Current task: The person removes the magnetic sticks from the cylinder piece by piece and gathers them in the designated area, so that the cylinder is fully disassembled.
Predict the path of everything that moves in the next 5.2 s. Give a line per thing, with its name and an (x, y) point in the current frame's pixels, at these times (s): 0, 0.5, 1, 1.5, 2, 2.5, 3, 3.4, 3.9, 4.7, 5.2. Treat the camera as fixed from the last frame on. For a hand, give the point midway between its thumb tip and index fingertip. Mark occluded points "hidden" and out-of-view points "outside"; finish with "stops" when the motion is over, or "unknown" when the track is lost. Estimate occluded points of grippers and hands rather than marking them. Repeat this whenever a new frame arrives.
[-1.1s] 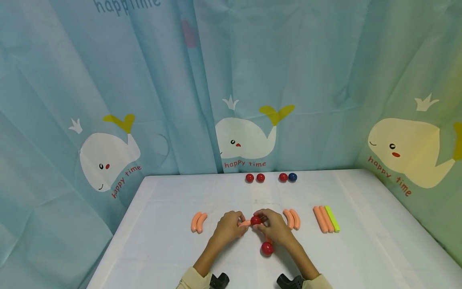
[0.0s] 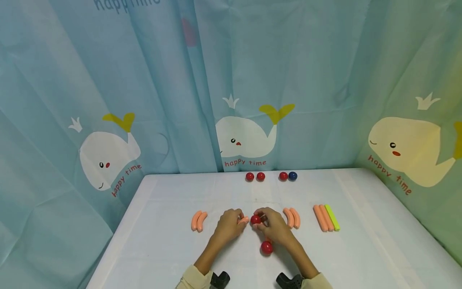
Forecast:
curved pink magnetic stick: (243, 222) (240, 219) (228, 212) (188, 210) (186, 216) (189, 218) stops
left hand: (253, 221) (252, 219) (238, 211) (200, 206) (195, 212) (198, 212) (199, 212) (199, 210) (223, 204) (258, 224) (259, 225)

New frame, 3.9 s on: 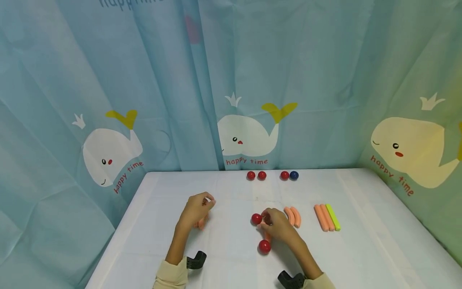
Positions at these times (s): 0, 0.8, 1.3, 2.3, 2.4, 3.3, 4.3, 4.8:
red magnetic ball: (256, 219) (249, 223) (249, 222) (241, 218) (240, 218) (238, 189) (243, 174) (243, 175)
left hand: (224, 202) (259, 223) (260, 223) (251, 218) (251, 218) (248, 190) (251, 175) (250, 174)

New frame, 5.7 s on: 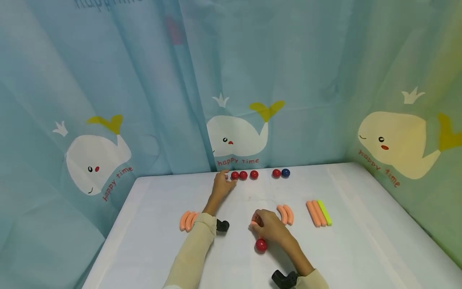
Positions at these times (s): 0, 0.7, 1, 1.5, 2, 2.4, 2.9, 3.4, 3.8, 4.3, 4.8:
curved pink magnetic stick: (256, 226) (255, 216) (254, 216) (255, 221) stops
red magnetic ball: (261, 245) (244, 227) (243, 227) (242, 227) (241, 224) (241, 224) (240, 224) (242, 226) (236, 212) (226, 184) (226, 175)
left hand: (242, 176) (246, 204) (247, 212) (251, 226) (252, 225) (254, 225) (253, 226) (254, 228) (248, 211) (237, 183) (236, 175)
right hand: (261, 224) (266, 213) (267, 214) (267, 221) (259, 222) stops

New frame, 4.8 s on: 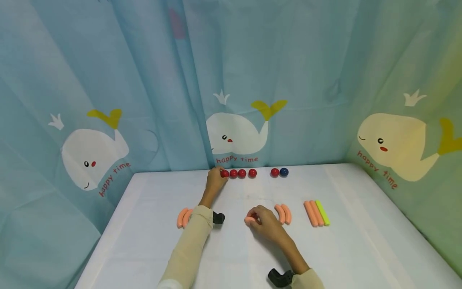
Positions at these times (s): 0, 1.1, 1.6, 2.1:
left hand: (235, 174) (233, 174) (231, 176) (233, 189)

